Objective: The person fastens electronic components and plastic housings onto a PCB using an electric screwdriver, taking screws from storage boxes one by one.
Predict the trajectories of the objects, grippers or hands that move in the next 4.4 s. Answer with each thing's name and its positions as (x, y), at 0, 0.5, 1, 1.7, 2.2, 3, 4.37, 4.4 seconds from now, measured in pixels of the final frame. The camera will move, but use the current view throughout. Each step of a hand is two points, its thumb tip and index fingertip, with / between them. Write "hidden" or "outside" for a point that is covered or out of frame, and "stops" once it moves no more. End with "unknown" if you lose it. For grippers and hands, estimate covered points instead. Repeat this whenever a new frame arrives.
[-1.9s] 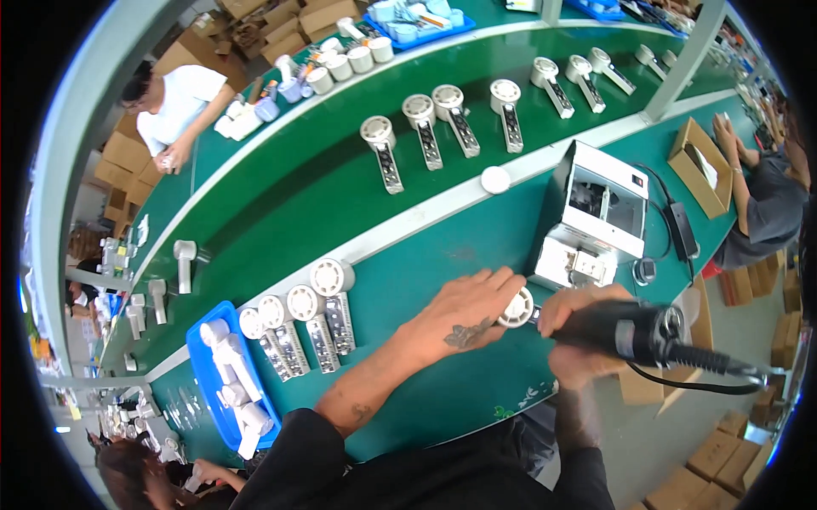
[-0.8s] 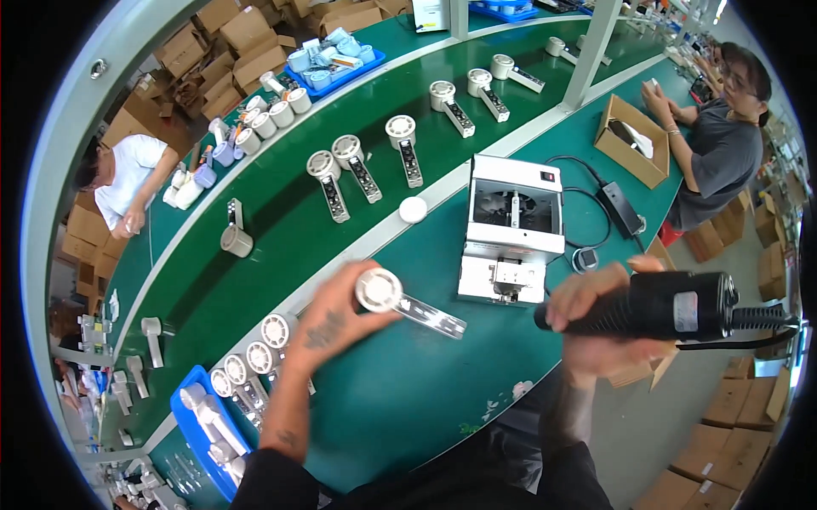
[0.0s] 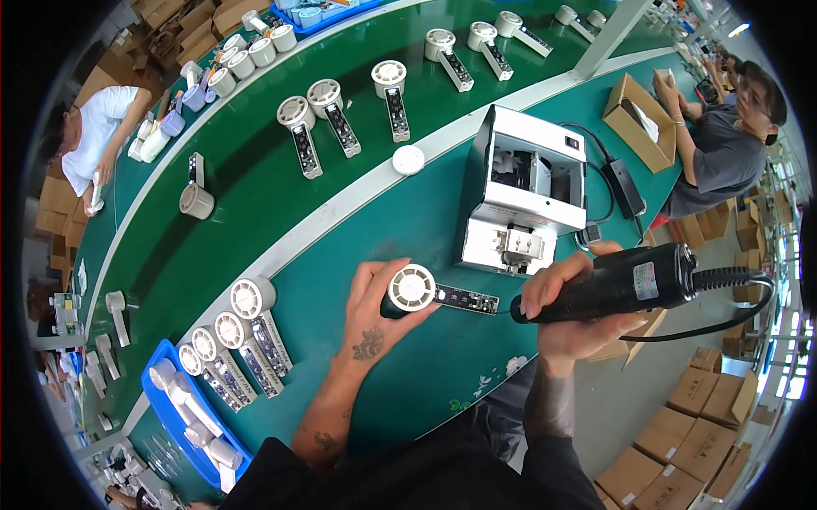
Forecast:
black electric screwdriver: (610, 284) (610, 305) (602, 327) (631, 223) (610, 257) (637, 222) (649, 185) (650, 186)
white handheld fan housing: (433, 293) (432, 292) (434, 291) (433, 293) (435, 292) (464, 301) (493, 281) (494, 280)
left hand: (429, 305)/(409, 262) (429, 306)/(408, 262) (429, 307)/(410, 261) (432, 306)/(412, 263) (433, 306)/(413, 263) (460, 315)/(442, 273) (485, 297)/(468, 254) (486, 296)/(469, 253)
right hand: (645, 329)/(590, 235) (643, 356)/(602, 253) (625, 388)/(589, 285) (669, 275)/(609, 176) (649, 293)/(592, 215) (678, 295)/(617, 173) (685, 225)/(623, 155) (684, 224)/(622, 157)

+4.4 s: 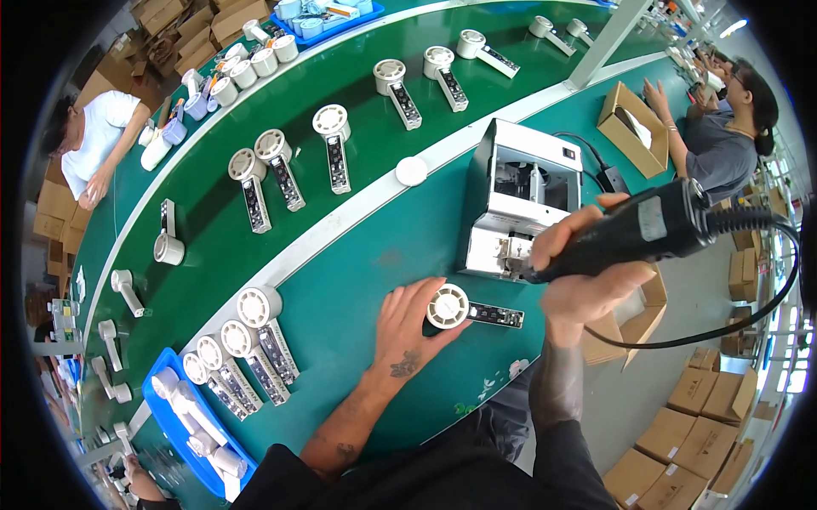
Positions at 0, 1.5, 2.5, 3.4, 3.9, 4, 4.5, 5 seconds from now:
black electric screwdriver: (625, 232) (583, 302) (606, 310) (609, 313) (687, 297) (689, 244) (639, 259) (633, 284)
white handheld fan housing: (466, 310) (478, 294) (230, 210) stops
white handheld fan housing: (249, 180) (249, 180) (225, 189) (331, 296) stops
white handheld fan housing: (277, 159) (277, 159) (256, 170) (367, 278) stops
white handheld fan housing: (333, 139) (333, 139) (333, 139) (333, 139) (449, 260) (474, 296) stops
left hand: (461, 322)/(443, 281) (455, 329)/(471, 282) (262, 190)/(241, 198) (295, 166)/(320, 125) (443, 273)/(431, 222) (465, 307)/(452, 261) stops
right hand: (655, 287)/(600, 191) (557, 337)/(552, 278) (632, 322)/(599, 280) (633, 329)/(600, 285) (715, 332)/(685, 247) (720, 288)/(668, 196) (663, 291)/(610, 218) (666, 315)/(620, 244)

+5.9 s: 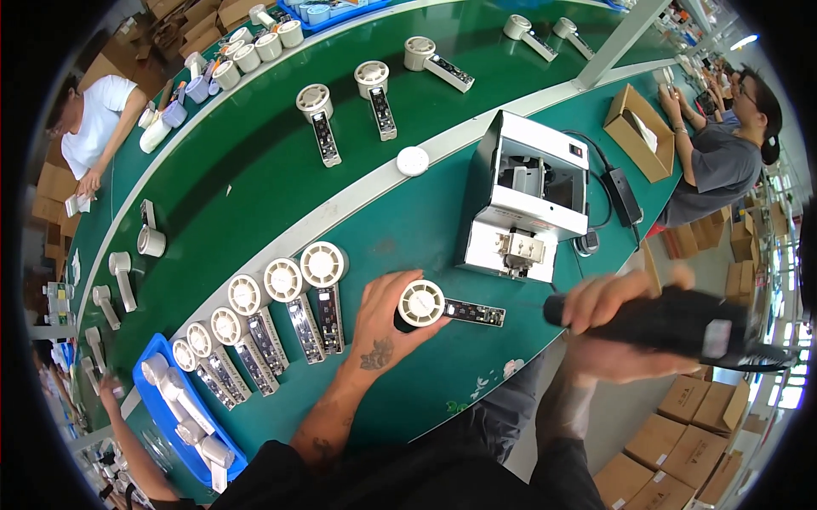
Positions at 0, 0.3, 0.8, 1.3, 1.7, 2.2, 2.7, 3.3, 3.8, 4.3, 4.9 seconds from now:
black electric screwdriver: (657, 324) (642, 241) (618, 280) (613, 296) (647, 301) (611, 271) (592, 269) (579, 285) (640, 248) (589, 291) (581, 329)
white handheld fan housing: (442, 306) (443, 306) (443, 305) (440, 305) (456, 308) (460, 307) stops
left hand: (440, 322)/(421, 274) (442, 321)/(421, 272) (442, 320)/(419, 269) (441, 321)/(420, 273) (456, 322)/(436, 278) (460, 323)/(440, 277) stops
right hand: (690, 391)/(668, 255) (671, 288)/(620, 188) (651, 316)/(611, 229) (639, 338)/(604, 252) (684, 352)/(651, 232) (649, 322)/(584, 213) (620, 317)/(555, 213) (608, 335)/(544, 239) (663, 306)/(614, 194) (624, 343)/(552, 238) (602, 385)/(551, 268)

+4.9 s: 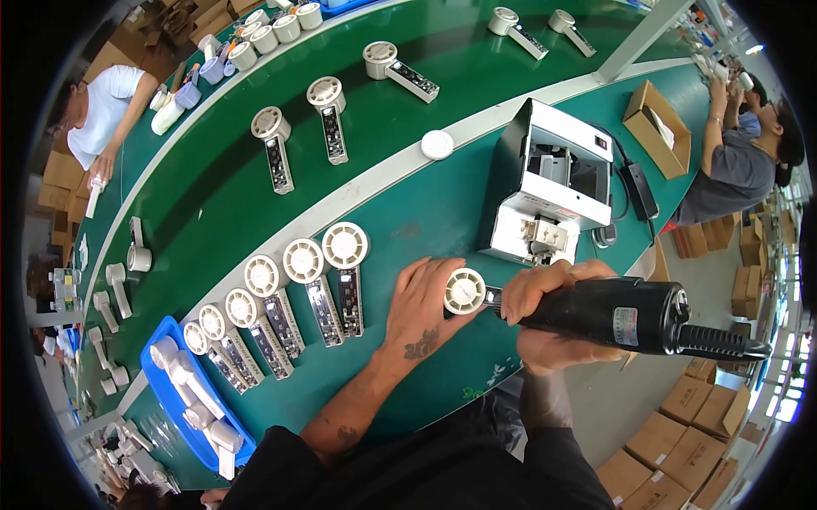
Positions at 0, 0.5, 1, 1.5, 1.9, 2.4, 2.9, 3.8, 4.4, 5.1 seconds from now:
black electric screwdriver: (600, 314) (634, 329) (608, 312) (681, 328) (660, 253) (638, 302) (624, 347) (636, 268) (625, 286) (638, 261)
white handheld fan housing: (481, 295) (452, 361) (194, 164) (181, 199) stops
white handheld fan housing: (273, 140) (273, 140) (273, 140) (356, 207) (458, 289) (460, 288) (462, 288) (453, 284) (459, 279) (473, 290)
left hand: (475, 307)/(461, 262) (428, 359)/(442, 324) (217, 165)/(203, 138) (352, 228)/(340, 155) (461, 304)/(445, 259) (460, 305)/(446, 251) (461, 305)/(445, 244) (457, 299)/(430, 236) (458, 296)/(430, 233) (470, 304)/(450, 246)
right hand: (620, 369)/(570, 254) (666, 351)/(646, 295) (637, 327)/(615, 276) (703, 369)/(689, 276) (680, 305)/(627, 194) (666, 343)/(626, 251) (630, 405)/(615, 309) (676, 311)/(630, 215) (654, 335)/(604, 245) (684, 305)/(626, 204)

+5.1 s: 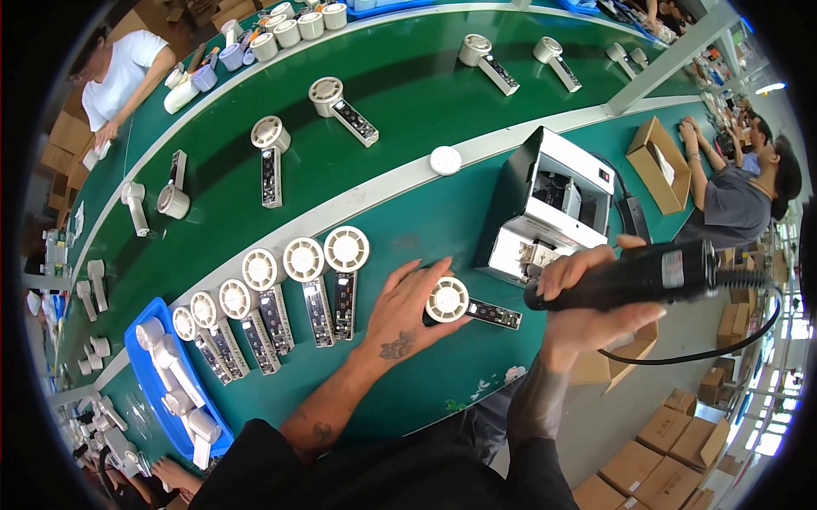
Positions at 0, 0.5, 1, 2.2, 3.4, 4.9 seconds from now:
black electric screwdriver: (628, 279) (596, 276) (576, 285) (613, 291) (642, 307) (609, 392)
white handheld fan housing: (466, 305) (465, 306) hidden (480, 312) (481, 315) (457, 341)
right hand: (670, 318)/(619, 228) (634, 319)/(577, 223) (605, 334)/(559, 233) (644, 341)/(595, 235) (671, 360)/(636, 242) (595, 420)/(604, 343)

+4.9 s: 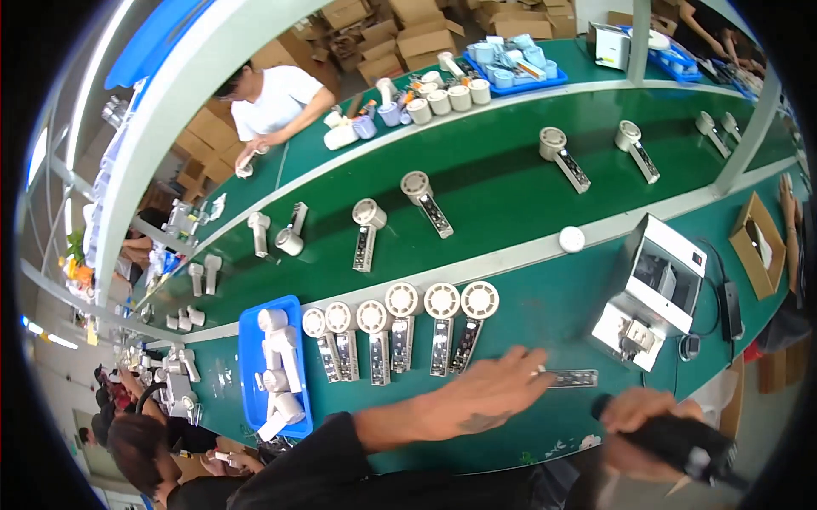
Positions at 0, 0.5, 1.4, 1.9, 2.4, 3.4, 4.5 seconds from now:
black electric screwdriver: (666, 437) (666, 442) (731, 355) (690, 412) (680, 432) hidden (694, 380)
white handheld fan housing: (551, 379) (478, 176) (478, 188) stops
white handheld fan housing: (368, 226) (368, 226) (547, 367) (554, 373) stops
left hand: (530, 399)/(553, 374) (471, 174)/(459, 162) (562, 347)/(535, 337) (567, 342)/(548, 331) (566, 356)/(565, 348) (567, 351)/(566, 353) (540, 337)/(560, 358)
right hand: (649, 463)/(670, 393) (685, 473)/(682, 412) (740, 404)/(734, 293) (702, 454)/(699, 361) (693, 479)/(696, 388) (662, 489)/(674, 410) (717, 416)/(703, 339)

